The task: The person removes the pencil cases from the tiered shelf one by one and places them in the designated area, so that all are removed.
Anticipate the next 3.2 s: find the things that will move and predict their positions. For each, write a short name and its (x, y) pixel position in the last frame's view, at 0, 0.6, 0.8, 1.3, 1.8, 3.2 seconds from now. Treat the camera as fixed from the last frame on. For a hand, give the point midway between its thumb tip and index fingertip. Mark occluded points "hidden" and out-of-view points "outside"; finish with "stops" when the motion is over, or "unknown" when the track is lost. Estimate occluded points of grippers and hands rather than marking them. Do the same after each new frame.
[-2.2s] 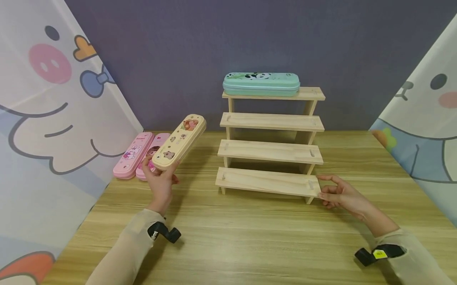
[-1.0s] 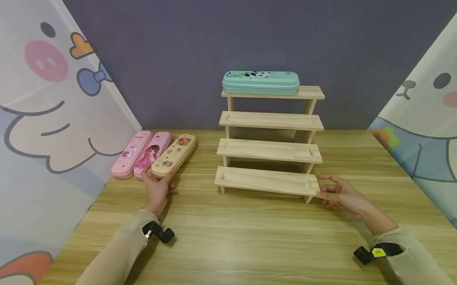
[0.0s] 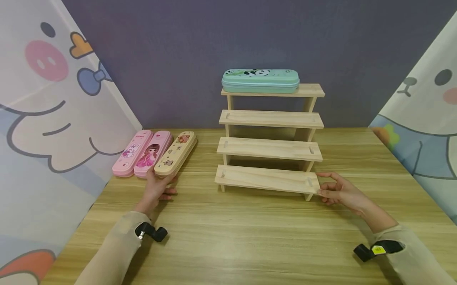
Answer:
left hand: (161, 171) (159, 170) (154, 166) (154, 142) (175, 122) (220, 79)

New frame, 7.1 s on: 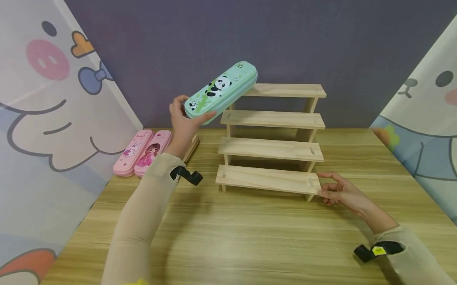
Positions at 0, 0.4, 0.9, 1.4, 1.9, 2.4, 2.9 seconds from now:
mint green panda pencil case: (221, 90) (210, 94) (197, 101) (188, 113) (194, 134) (196, 151) (197, 153)
left hand: (199, 104) (190, 108) (179, 116) (171, 129) (178, 146) (182, 160) (180, 164)

